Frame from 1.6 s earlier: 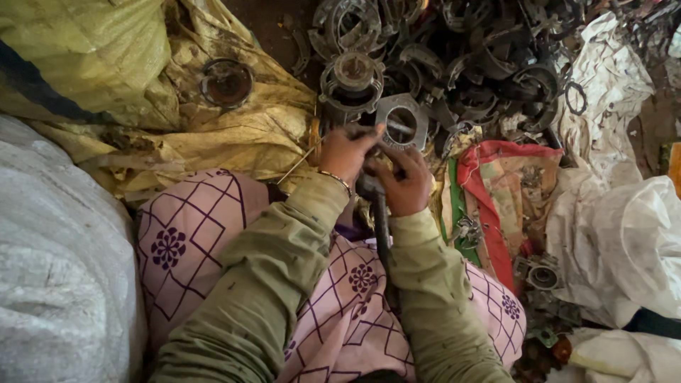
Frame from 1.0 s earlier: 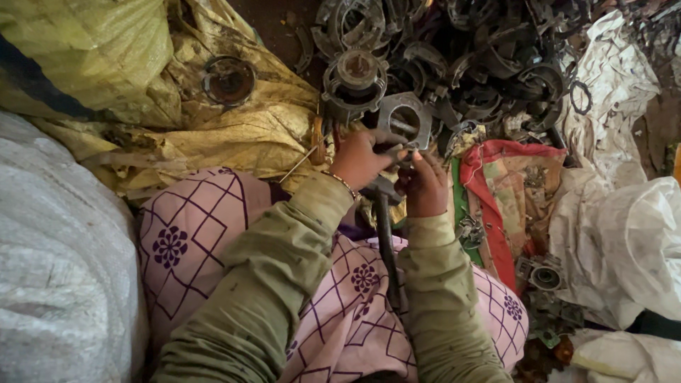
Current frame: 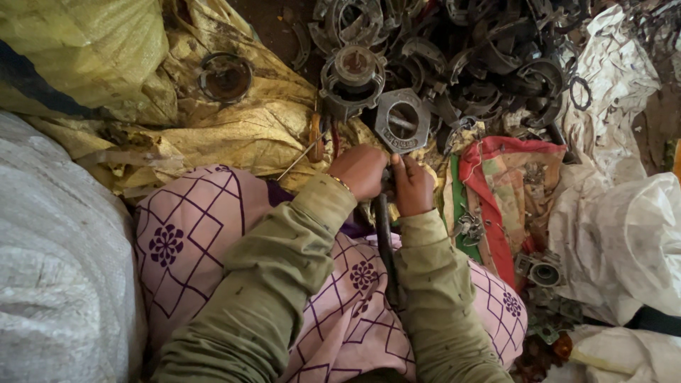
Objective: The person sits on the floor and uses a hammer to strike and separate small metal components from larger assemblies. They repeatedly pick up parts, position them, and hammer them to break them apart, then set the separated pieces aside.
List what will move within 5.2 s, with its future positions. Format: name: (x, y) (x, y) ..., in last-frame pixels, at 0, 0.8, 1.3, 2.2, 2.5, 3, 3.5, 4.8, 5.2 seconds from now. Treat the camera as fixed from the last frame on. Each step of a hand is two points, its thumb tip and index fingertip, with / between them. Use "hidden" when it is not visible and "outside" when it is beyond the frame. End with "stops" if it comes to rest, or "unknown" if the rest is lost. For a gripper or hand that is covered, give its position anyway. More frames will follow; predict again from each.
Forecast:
dark metal hammer: (382, 220) (382, 220) (382, 220) (382, 220) (382, 220) (382, 220) (382, 220) (382, 220) (398, 226)
small metal component with wire clips: (388, 170) (415, 168) (412, 158) (410, 152) (394, 156) (414, 146) (413, 150) (400, 146) (400, 146)
left hand: (372, 179)/(373, 173) (402, 174)/(418, 158) (412, 163)/(414, 147) (385, 123)/(369, 129) (391, 142)/(377, 146) (387, 147)/(373, 149) (391, 150)/(373, 150) (390, 152)/(375, 152) (387, 144)/(376, 144)
right hand: (395, 157)/(392, 169) (435, 148)/(420, 169) (434, 149)/(417, 168) (397, 145)/(416, 124) (409, 162)/(404, 160) (425, 150)/(430, 145) (424, 156)/(427, 140) (401, 209)/(399, 201) (391, 211)/(389, 217)

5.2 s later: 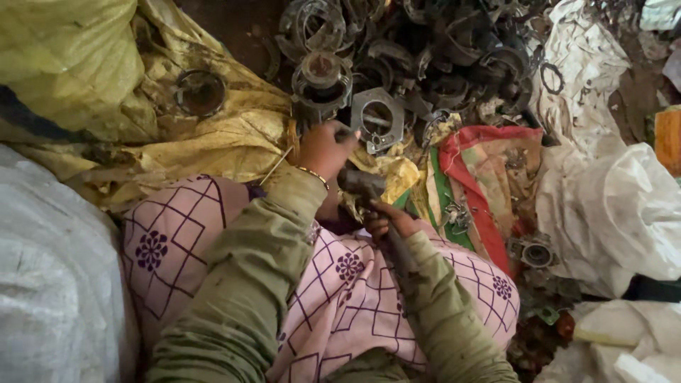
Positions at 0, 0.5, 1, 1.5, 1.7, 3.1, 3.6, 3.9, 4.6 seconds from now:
dark metal hammer: (377, 211) (482, 171) (406, 155) (428, 154) (409, 146) (487, 130) (413, 156) (521, 142) (378, 218)
right hand: (374, 201)/(372, 207) (449, 199)/(464, 180) (397, 178)/(412, 158) (418, 172)/(426, 159) (401, 170)/(408, 163) (459, 152)/(469, 147) (398, 179)/(409, 168) (483, 166)/(489, 154) (382, 194)/(386, 191)

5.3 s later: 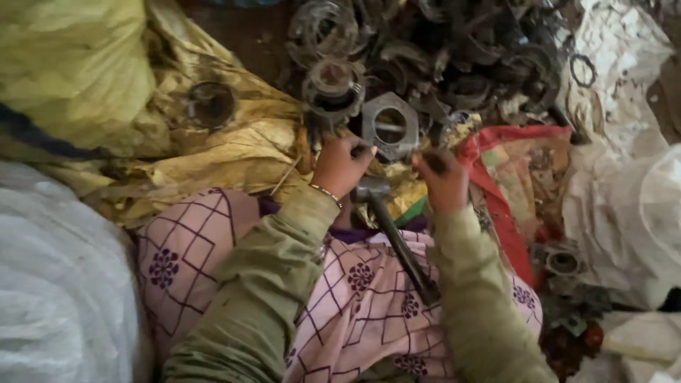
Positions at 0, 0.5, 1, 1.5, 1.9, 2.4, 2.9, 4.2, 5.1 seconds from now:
small metal component with wire clips: (429, 162) (398, 199) (395, 201) (397, 206) (396, 204) (402, 198) (403, 188) (393, 184) (408, 180)
left hand: (378, 150)/(369, 147) (385, 212)/(386, 185) (376, 215)/(376, 196) (370, 211)/(373, 200) (370, 215)/(367, 205) (368, 210)/(372, 206) (391, 208)/(380, 189) (372, 182)/(361, 178) (382, 180)/(388, 166)
right hand: (417, 159)/(420, 154) (400, 201)/(400, 191) (392, 200)/(392, 192) (393, 198)/(397, 201) (388, 201)/(395, 199) (391, 197)/(394, 204) (410, 186)/(389, 196) (394, 198)/(401, 177) (398, 194)/(400, 179)

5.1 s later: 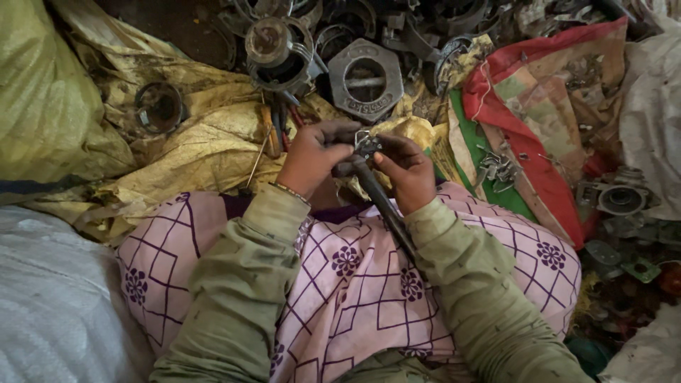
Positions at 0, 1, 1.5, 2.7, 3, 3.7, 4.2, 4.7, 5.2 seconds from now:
small metal component with wire clips: (366, 145) (363, 151) (361, 158) (375, 171) (418, 174) (416, 187) (412, 180) stops
left hand: (351, 146)/(358, 128) (356, 140)/(356, 137) (361, 148)/(361, 147) (368, 187)/(367, 165) (259, 154)/(248, 148) (288, 151)/(287, 142) (311, 137)/(305, 133) (312, 131)/(301, 129) (310, 126)/(297, 122)
right hand: (379, 158)/(380, 138) (361, 168)/(369, 137) (356, 172)/(368, 141) (395, 164)/(388, 155) (435, 179)/(431, 163) (431, 189)/(428, 178) (429, 181)/(421, 169) stops

